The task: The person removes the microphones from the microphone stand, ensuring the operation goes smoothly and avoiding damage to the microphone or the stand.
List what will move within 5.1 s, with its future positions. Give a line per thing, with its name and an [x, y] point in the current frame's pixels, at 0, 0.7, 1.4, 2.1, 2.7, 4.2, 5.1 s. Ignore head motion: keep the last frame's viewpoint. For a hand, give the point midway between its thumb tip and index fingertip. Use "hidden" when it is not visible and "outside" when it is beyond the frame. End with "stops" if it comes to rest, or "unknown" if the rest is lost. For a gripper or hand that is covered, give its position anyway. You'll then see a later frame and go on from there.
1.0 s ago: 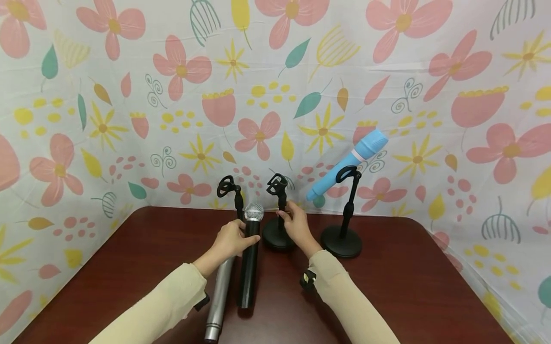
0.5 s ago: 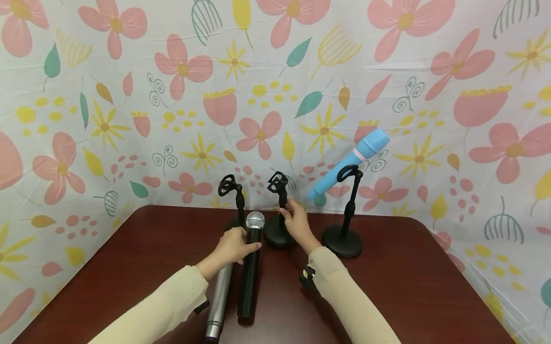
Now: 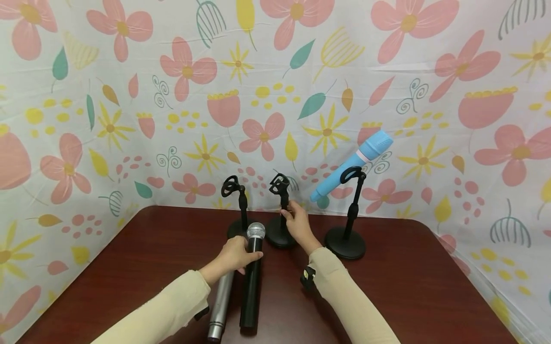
black microphone with silver head: [252, 278] [251, 291] stops
left hand: [265, 256] [266, 270] [265, 273] [266, 271] [266, 269] [279, 225] [326, 189]
right hand: [290, 208] [288, 208] [289, 209] [289, 209] [291, 211] [317, 217] [368, 205]

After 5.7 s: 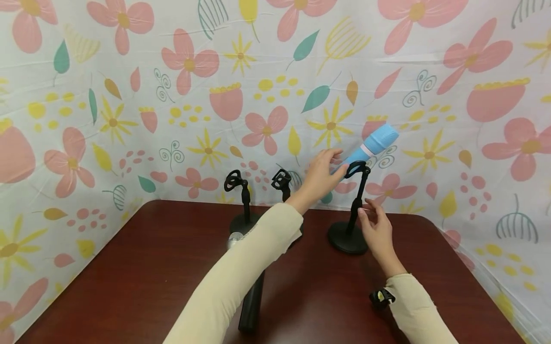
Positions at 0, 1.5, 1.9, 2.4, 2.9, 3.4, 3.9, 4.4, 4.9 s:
light blue microphone: [356, 160] [336, 159] [320, 161] [302, 168] [298, 170] [295, 165] [289, 161] [284, 182] [285, 210]
black desktop microphone stand: [356, 207] [342, 210] [330, 213] [318, 218] [316, 222] [316, 220] [317, 220] [324, 215] [326, 214]
left hand: [355, 158] [351, 155] [339, 156] [323, 159] [315, 156] [309, 149] [301, 149] [296, 166] [296, 192]
right hand: [371, 204] [350, 208] [338, 211] [325, 215] [322, 220] [323, 218] [324, 217] [332, 213] [333, 211]

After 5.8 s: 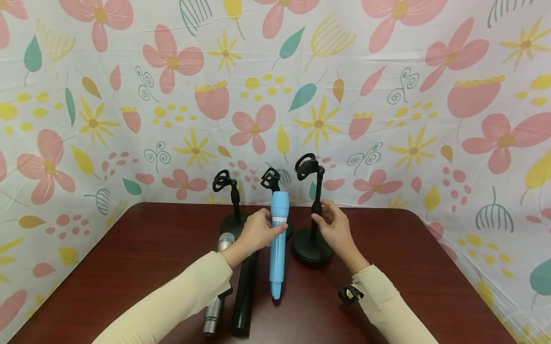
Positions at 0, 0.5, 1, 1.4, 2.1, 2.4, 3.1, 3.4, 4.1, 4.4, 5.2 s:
light blue microphone: [278, 245] [276, 264] [274, 277] [273, 283] [274, 288] [273, 287] [277, 288] [280, 287] [290, 288] stops
black desktop microphone stand: [316, 210] [316, 210] [314, 209] [316, 209] [315, 209] [316, 208] [317, 199] stops
left hand: [289, 223] [287, 239] [286, 252] [286, 259] [286, 261] [285, 261] [285, 250] [284, 241] [284, 216] [293, 192] [326, 151]
right hand: [324, 208] [323, 208] [321, 207] [323, 207] [323, 208] [323, 206] [324, 195] stops

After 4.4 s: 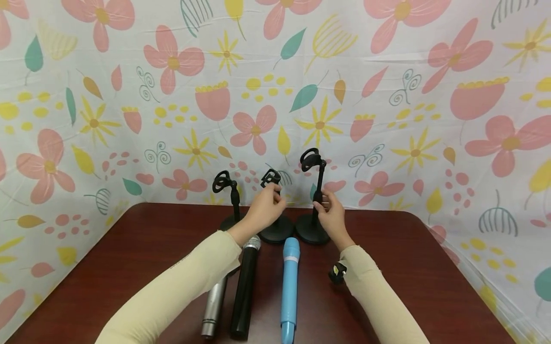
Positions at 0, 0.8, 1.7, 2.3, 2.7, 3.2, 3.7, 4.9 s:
left hand: [293, 194] [327, 152] [329, 153] [328, 154] [334, 157] [335, 161] [333, 164] [330, 185]

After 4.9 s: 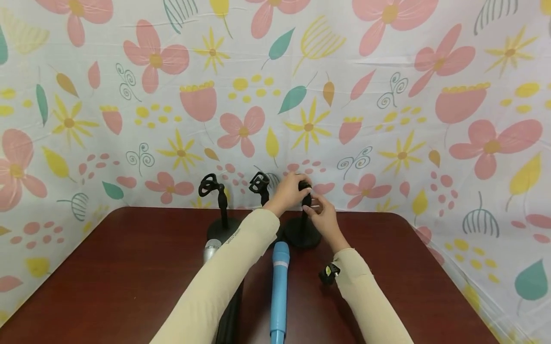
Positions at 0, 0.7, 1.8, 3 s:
light blue microphone: [279, 293] [279, 293] [279, 293] [260, 294]
left hand: [320, 187] [298, 180] [281, 271] [267, 276]
right hand: [315, 200] [327, 202] [302, 264] [278, 263]

